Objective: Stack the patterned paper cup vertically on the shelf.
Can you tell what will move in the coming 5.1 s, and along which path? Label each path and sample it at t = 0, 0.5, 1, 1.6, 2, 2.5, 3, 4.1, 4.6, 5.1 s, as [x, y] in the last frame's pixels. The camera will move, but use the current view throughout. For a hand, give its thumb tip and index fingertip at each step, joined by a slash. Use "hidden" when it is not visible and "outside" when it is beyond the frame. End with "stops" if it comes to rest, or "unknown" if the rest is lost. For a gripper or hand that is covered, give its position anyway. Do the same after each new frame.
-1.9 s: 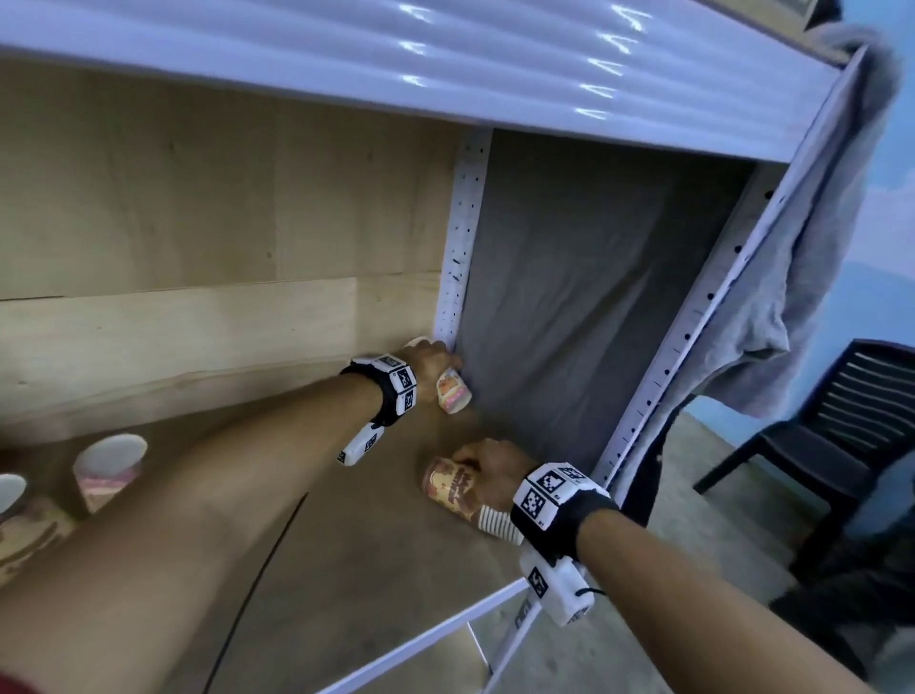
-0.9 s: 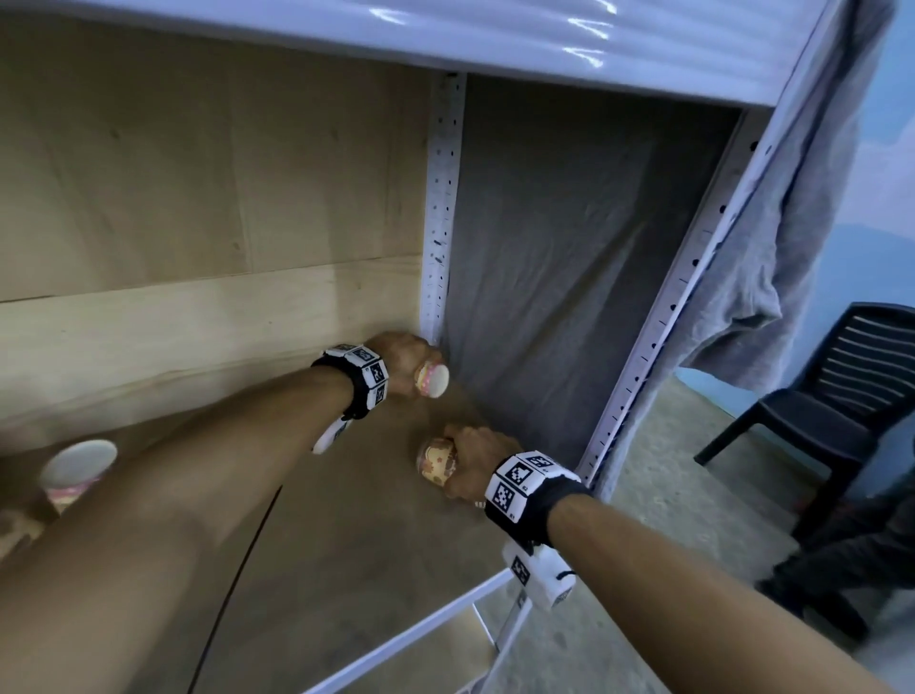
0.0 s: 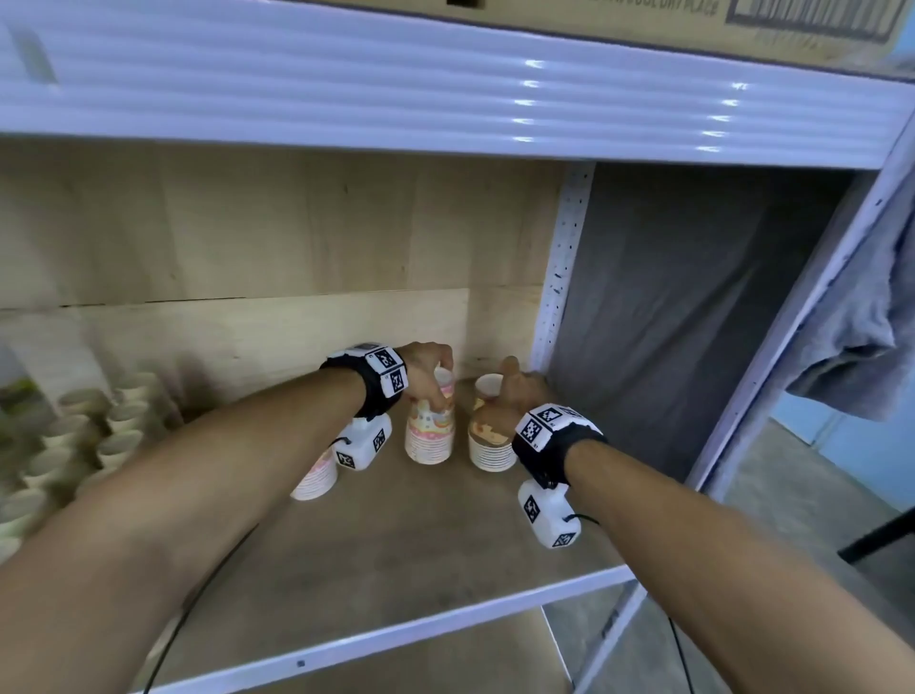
pink patterned paper cup stack: [430, 424] [436, 435] [437, 434] [442, 345] [435, 333] [437, 337] [438, 336] [438, 364] stops
brown patterned paper cup stack: [490, 431] [485, 436] [484, 436] [479, 377] [467, 369] [467, 367] [467, 367] [468, 345] stops
pink patterned paper cup stack: [316, 478] [316, 478] [316, 478] [316, 478] [316, 478] [316, 478] [316, 478] [316, 478] [306, 460] [343, 440]
brown patterned paper cup stack: [289, 441] [289, 441] [289, 441] [289, 441] [289, 441] [289, 441] [289, 441] [289, 441] [280, 447] [270, 453]
left hand: [440, 407]/[450, 372] [450, 414]/[450, 381] [449, 396]/[445, 382] [441, 346]/[438, 322] [436, 341]/[432, 319] [439, 348]/[435, 328] [437, 348]/[434, 328] [261, 397]/[255, 371] unknown
right hand: [487, 406]/[504, 379] [472, 400]/[494, 376] [469, 394]/[484, 394] [474, 349]/[483, 338] [465, 338]/[470, 323] [451, 345]/[456, 335] [450, 347]/[458, 338] [276, 396]/[291, 369] [267, 427]/[293, 412] [319, 411]/[335, 393]

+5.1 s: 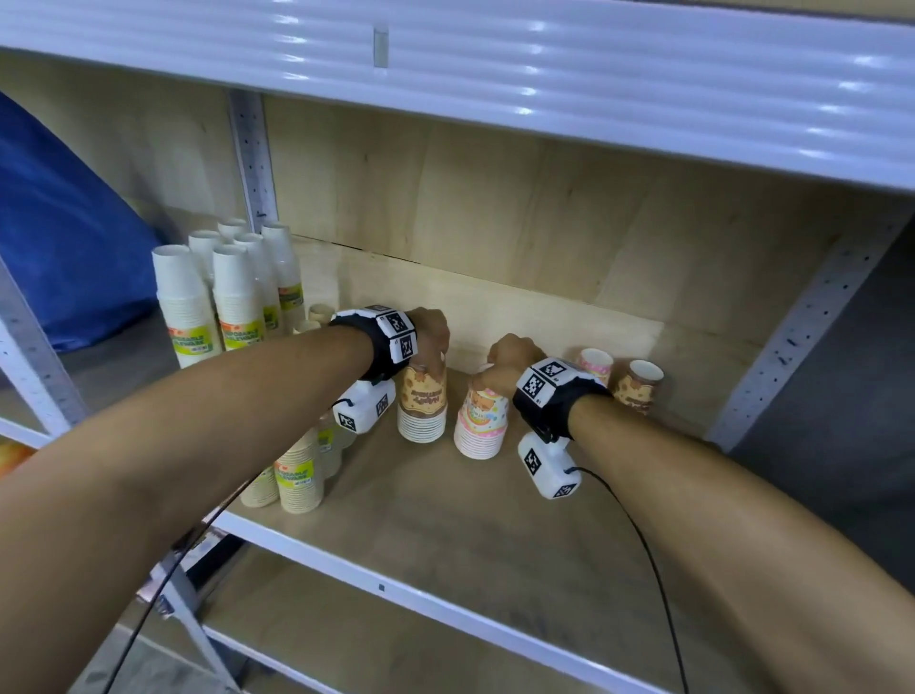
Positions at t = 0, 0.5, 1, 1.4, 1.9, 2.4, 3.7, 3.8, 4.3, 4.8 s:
pink patterned paper cup stack: [482, 421] [593, 457] [592, 485] [597, 477] [597, 477] [602, 479] [584, 418] stops
brown patterned paper cup stack: [422, 401] [547, 400] [589, 425] [603, 414] [619, 404] [624, 404] [650, 426] stops
left hand: [438, 372]/[438, 357] [573, 374]/[572, 346] [618, 413]/[619, 397] [616, 396]/[618, 378] [604, 444]/[603, 416] [618, 467]/[618, 443] [600, 407]/[593, 385] stops
right hand: [472, 386]/[491, 376] [582, 411]/[602, 395] [587, 445]/[609, 441] [619, 390]/[628, 403] [604, 420]/[614, 393] [608, 423]/[611, 413] [637, 417]/[647, 400] [638, 418]/[648, 400] [626, 417]/[630, 395] [630, 419]/[633, 401]

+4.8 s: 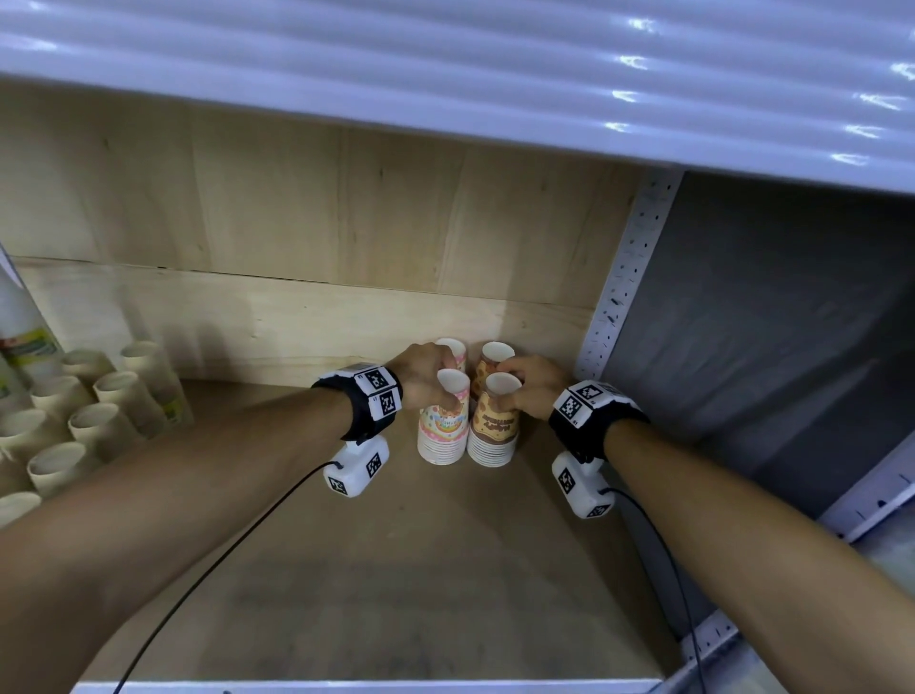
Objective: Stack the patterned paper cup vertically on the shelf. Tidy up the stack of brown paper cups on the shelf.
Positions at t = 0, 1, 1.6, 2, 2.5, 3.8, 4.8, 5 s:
pink patterned paper cup stack: [443, 419] [403, 428] stops
plain brown paper cup stack: hidden outside outside outside outside [266, 358] stops
plain brown paper cup stack: hidden [33, 598] [33, 598] [20, 613] [58, 588] [324, 374] [313, 366] [310, 363]
left hand: [458, 405]/[453, 378] [333, 366]/[329, 328] outside outside outside [268, 324]/[290, 309] [279, 322]/[298, 311] [281, 319]/[299, 302]
right hand: [486, 409]/[489, 387] [386, 337]/[401, 318] outside outside [1, 561]/[32, 510] [335, 344]/[340, 332] [329, 330]/[330, 315] [331, 326]/[337, 298]

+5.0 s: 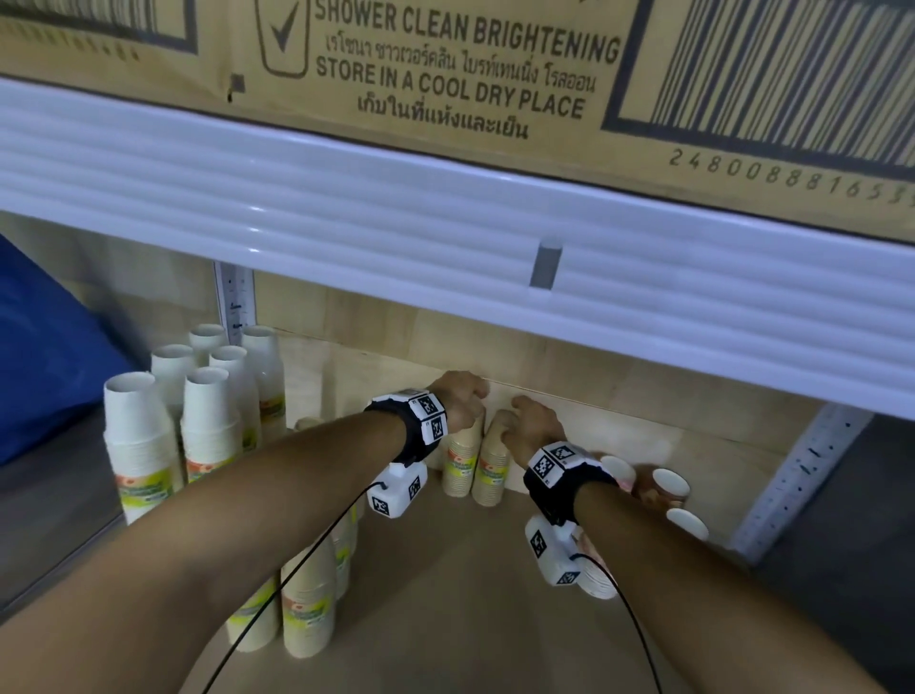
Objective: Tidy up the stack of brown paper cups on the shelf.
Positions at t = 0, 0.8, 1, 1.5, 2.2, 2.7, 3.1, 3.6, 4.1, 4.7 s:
plain brown paper cup stack: [460, 456] [465, 440] stops
plain brown paper cup stack: [253, 618] [253, 618] [253, 618] [226, 630] [234, 648] [342, 632] [430, 541] [454, 484] stops
plain brown paper cup stack: [307, 607] [307, 607] [307, 607] [292, 630] [287, 670] [398, 660] [501, 573] [526, 496] [525, 478] [525, 477]
left hand: [468, 414]/[485, 400] [345, 442]/[352, 416] [290, 485]/[302, 458] [257, 547]/[273, 517] [270, 547]/[286, 517] [371, 517]/[382, 500] [445, 466]/[452, 451] [466, 439]/[469, 425] [469, 441]/[474, 428] [473, 439]/[475, 424]
right hand: [510, 428]/[513, 399] [384, 462]/[387, 443] [321, 495]/[331, 478] [283, 542]/[305, 521] [291, 568]/[310, 545] [398, 538]/[407, 510] [497, 489]/[508, 469] [528, 446]/[535, 432] [530, 440]/[536, 428] [534, 423]/[540, 418]

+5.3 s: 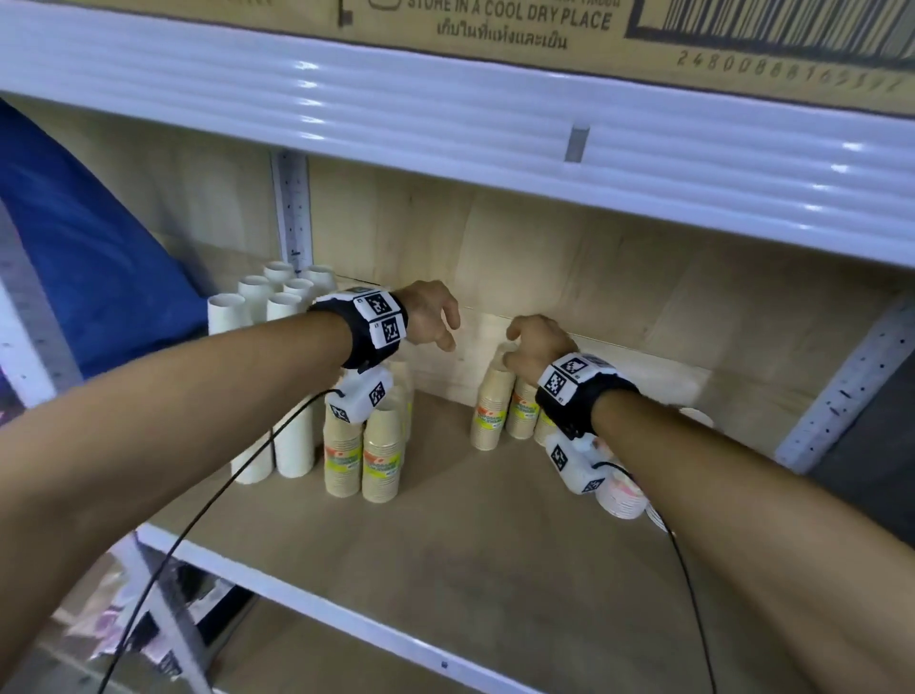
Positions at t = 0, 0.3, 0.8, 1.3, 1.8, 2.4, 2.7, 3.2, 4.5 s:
plain brown paper cup stack: [342, 455] [342, 455] [337, 454] [345, 455] [420, 437] [519, 415] [527, 411] [523, 417] hidden
plain brown paper cup stack: [382, 452] [382, 452] [378, 459] [385, 460] [458, 453] [556, 437] [560, 429] [555, 427] [558, 400]
left hand: [456, 345]/[457, 325] [389, 359]/[392, 341] [353, 408]/[363, 401] [355, 410]/[366, 400] [433, 394]/[445, 377] [531, 377]/[542, 364] [538, 375]/[546, 370] [535, 383]/[538, 379] [376, 358]/[371, 354]
right hand: [509, 356]/[511, 337] [426, 371]/[428, 351] [364, 416]/[380, 411] [383, 419]/[388, 410] [459, 406]/[463, 387] [568, 400]/[568, 393] [574, 394]/[570, 387] [560, 389]/[555, 386] [407, 371]/[410, 366]

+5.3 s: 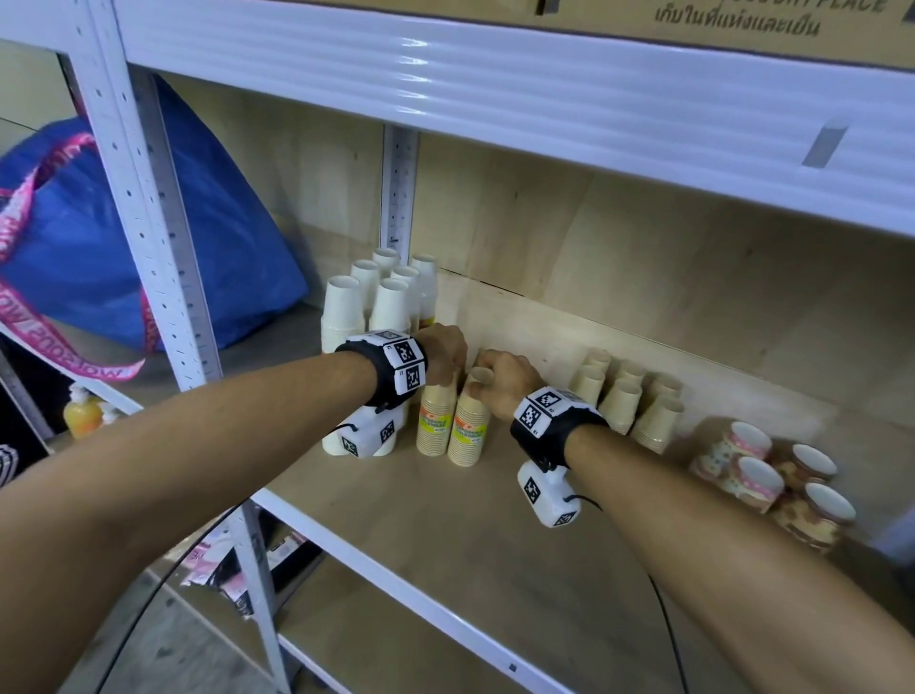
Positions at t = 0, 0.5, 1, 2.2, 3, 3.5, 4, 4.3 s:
plain brown paper cup stack: [435, 416] [464, 423] [559, 443] [600, 442] [593, 408] stops
plain brown paper cup stack: [469, 421] [499, 427] [590, 453] [609, 456] [626, 414] stops
plain brown paper cup stack: hidden hidden hidden [455, 352] [455, 352] [446, 396] stops
plain brown paper cup stack: hidden [437, 413] [437, 413] [437, 413] [437, 413] [480, 397] stops
left hand: [449, 373]/[460, 363] [473, 373]/[488, 357] [560, 390]/[572, 375] [591, 405]/[600, 394] [516, 338]/[520, 318] [468, 351]/[468, 326] [457, 350]/[462, 344] [462, 344]/[467, 346]
right hand: [469, 385]/[477, 378] [503, 388]/[510, 376] [597, 408]/[605, 404] [621, 415]/[619, 413] [561, 353]/[575, 332] [489, 360]/[499, 336] [477, 363]/[484, 360] [489, 369]/[489, 356]

